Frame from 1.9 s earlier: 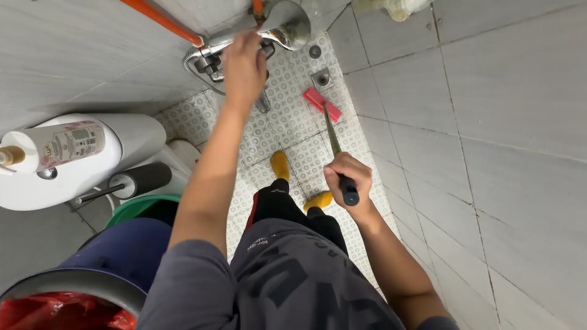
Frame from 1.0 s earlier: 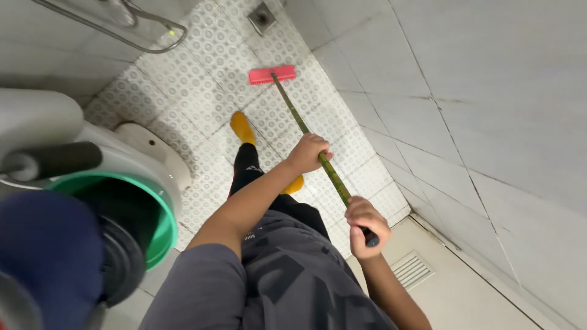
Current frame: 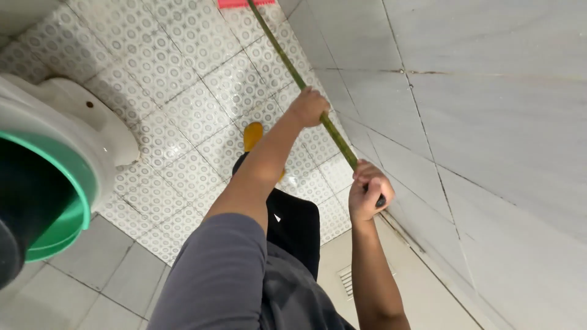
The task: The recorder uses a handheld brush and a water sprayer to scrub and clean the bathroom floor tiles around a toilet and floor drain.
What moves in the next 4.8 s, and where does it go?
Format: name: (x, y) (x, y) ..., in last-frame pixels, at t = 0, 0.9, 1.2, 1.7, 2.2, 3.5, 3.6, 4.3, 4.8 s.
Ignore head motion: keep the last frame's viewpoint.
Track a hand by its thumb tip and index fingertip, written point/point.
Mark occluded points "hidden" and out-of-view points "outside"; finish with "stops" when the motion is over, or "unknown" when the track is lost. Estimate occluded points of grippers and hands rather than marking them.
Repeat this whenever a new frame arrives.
long-handled red floor brush: (295, 75) (364, 202) (361, 193) (317, 123) (260, 120) (156, 83) (168, 71) (214, 46) outside
left hand: (322, 118)/(321, 119) (386, 237)/(391, 240) (387, 224)/(390, 225) (336, 143)/(341, 140) (294, 151)/(298, 148) (221, 114)/(223, 114) (236, 115)/(237, 115) (260, 85)/(265, 83) (274, 31)/(275, 25)
right hand: (379, 189)/(370, 197) (465, 328)/(447, 325) (468, 322)/(450, 313) (391, 217)/(381, 217) (344, 212)/(339, 218) (226, 163)/(236, 171) (249, 165)/(253, 173) (290, 129)/(288, 139) (318, 53)/(308, 62)

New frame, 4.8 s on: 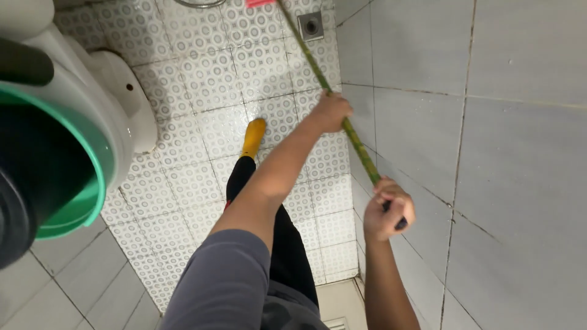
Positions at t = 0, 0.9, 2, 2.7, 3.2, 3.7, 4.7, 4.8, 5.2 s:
long-handled red floor brush: (320, 77) (352, 73) (373, 8) (368, 61) (365, 48) (349, 79) outside outside outside
left hand: (341, 125)/(344, 121) (364, 132)/(372, 126) (391, 70)/(389, 66) (385, 89)/(392, 81) (374, 103)/(379, 98) (352, 121)/(359, 118) (91, 72)/(121, 61) (110, 103)/(103, 50) outside
right hand: (398, 198)/(384, 198) (439, 206)/(421, 206) (532, 130)/(502, 140) (494, 194)/(464, 201) (469, 172)/(447, 178) (417, 214)/(399, 223) (173, 55)/(194, 57) (170, 27)/(192, 33) (145, 10)/(139, 3)

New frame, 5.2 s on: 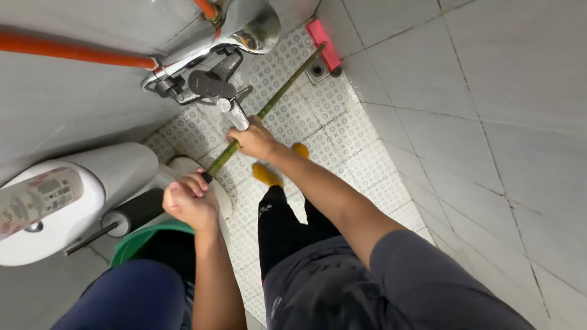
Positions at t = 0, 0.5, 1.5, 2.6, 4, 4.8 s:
long-handled red floor brush: (266, 110) (259, 111) (259, 110) (258, 129) (341, 218) (404, 196)
left hand: (173, 184)/(191, 195) (171, 201)/(183, 212) (167, 199)/(176, 207) (174, 249)/(186, 258) (355, 237)/(358, 230) (414, 215)/(418, 216)
right hand: (234, 148)/(231, 147) (227, 153)/(229, 153) (228, 147)/(228, 147) (228, 187)/(229, 188) (391, 306)/(393, 309) (466, 280)/(458, 276)

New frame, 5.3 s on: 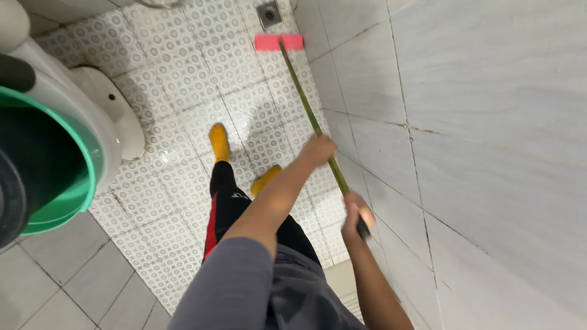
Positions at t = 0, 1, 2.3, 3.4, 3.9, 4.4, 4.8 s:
long-handled red floor brush: (312, 119) (141, 46) outside (166, 50) (305, 69) (362, 72) (347, 72)
left hand: (326, 154)/(329, 154) (198, 85)/(186, 84) (123, 1)/outside (177, 114)/(168, 96) (302, 110)/(299, 86) (373, 106)/(374, 72) (298, 114)/(284, 86)
right hand: (355, 205)/(349, 210) (99, 121)/(103, 109) outside (185, 45)/(173, 21) (338, 70)/(336, 47) (406, 65)/(418, 43) (306, 99)/(301, 94)

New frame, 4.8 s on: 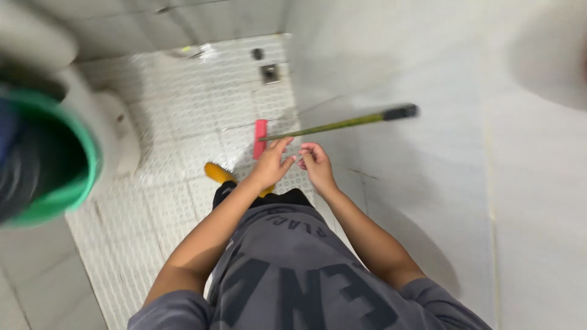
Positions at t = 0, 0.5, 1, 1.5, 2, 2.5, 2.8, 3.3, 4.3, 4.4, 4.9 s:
left hand: (295, 158)/(292, 136) (184, 215)/(179, 205) (66, 314)/(64, 306) outside outside outside outside outside outside outside outside
right hand: (305, 150)/(303, 146) (198, 193)/(193, 190) (51, 277)/(47, 274) outside outside outside outside outside outside outside outside

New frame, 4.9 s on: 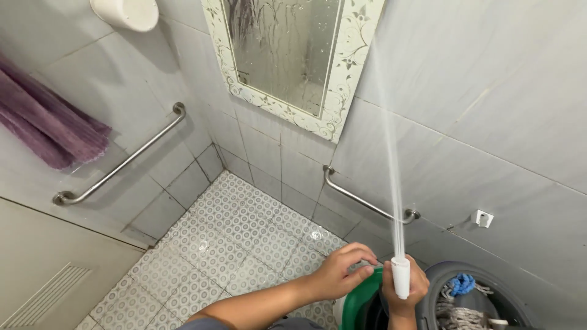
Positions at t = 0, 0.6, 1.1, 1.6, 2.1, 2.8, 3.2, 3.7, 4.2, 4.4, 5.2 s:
white handheld bidet sprayer: (401, 277) (409, 280) (413, 277) (410, 280) (403, 276) (394, 265) (403, 273) (377, 251) (373, 255) (370, 261) (331, 238)
left hand: (370, 271)/(372, 264) (372, 284)/(372, 276) (372, 279)/(372, 271) (375, 276)/(375, 268) (371, 276)/(371, 266) (359, 274)/(360, 266) (360, 272)/(360, 265) (350, 268)/(350, 260) (342, 264)/(341, 257) (343, 264)/(343, 256) (312, 259)/(311, 255)
right hand: (386, 258)/(394, 260) (393, 262)/(400, 263) (398, 258)/(406, 260) (394, 260)/(402, 262) (388, 260)/(394, 260) (379, 254)/(385, 251) (387, 258)/(394, 257) (368, 244)/(371, 245) (364, 246)/(367, 247) (359, 253)/(365, 256) (327, 240)/(333, 240)

